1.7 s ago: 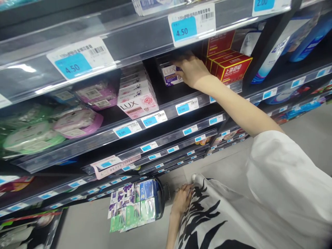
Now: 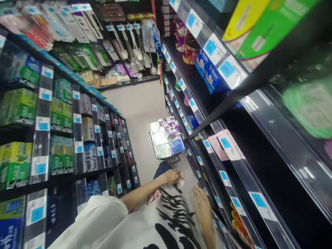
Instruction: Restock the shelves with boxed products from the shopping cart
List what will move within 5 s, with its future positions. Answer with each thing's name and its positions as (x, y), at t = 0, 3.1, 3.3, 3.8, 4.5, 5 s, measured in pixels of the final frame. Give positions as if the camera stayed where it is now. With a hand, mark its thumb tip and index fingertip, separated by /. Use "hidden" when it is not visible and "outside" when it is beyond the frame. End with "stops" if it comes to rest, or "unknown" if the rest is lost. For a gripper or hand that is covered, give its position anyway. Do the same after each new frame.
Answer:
right hand: (196, 193)/(191, 190) outside outside outside outside outside

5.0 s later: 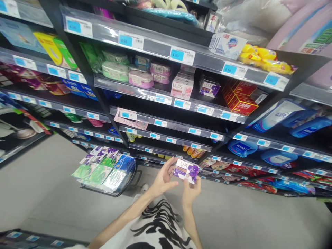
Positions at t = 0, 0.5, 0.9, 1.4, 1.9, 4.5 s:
purple and white LUX soap box: (186, 171) (181, 174) (180, 173) (182, 177) (183, 181) (212, 91)
left hand: (178, 185)/(175, 158) (177, 175)/(175, 165) (176, 183)/(171, 159) (170, 183)/(181, 173) (183, 191)/(189, 170) (163, 182)/(169, 180)
right hand: (183, 177)/(190, 176) (188, 182)/(184, 185) (189, 178)/(182, 178) (186, 179)/(182, 174) (179, 179)/(173, 173) (218, 91)/(218, 86)

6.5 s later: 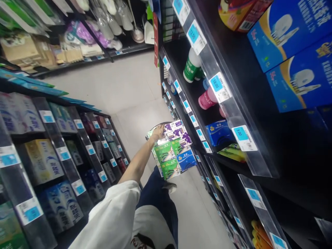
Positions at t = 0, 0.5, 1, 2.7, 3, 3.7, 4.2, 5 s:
purple and white LUX soap box: (159, 131) (153, 156) (196, 191) outside outside outside outside outside
left hand: (166, 127)/(165, 127) (156, 162)/(152, 161) (188, 192)/(198, 185) outside unknown

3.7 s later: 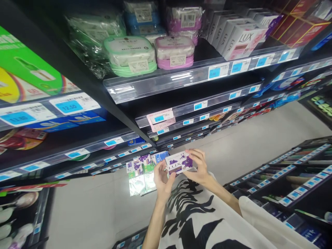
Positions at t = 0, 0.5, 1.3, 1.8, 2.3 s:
purple and white LUX soap box: (179, 163) (178, 164) (204, 158) (303, 49) (275, 30)
left hand: (173, 172)/(163, 161) (169, 164)/(170, 157) (196, 166)/(202, 156) (209, 162)/(211, 153) (211, 166)/(209, 158)
right hand: (182, 165)/(189, 157) (183, 157)/(183, 156) (208, 162)/(206, 156) (303, 58)/(310, 34) (279, 33)/(277, 16)

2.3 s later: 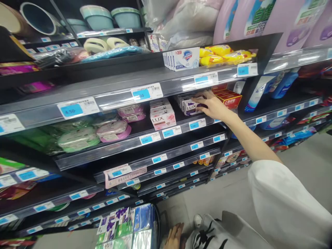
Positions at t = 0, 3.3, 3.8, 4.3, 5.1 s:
purple and white LUX soap box: hidden outside (155, 231) (208, 206) (219, 210)
left hand: (180, 243)/(184, 224) outside unknown

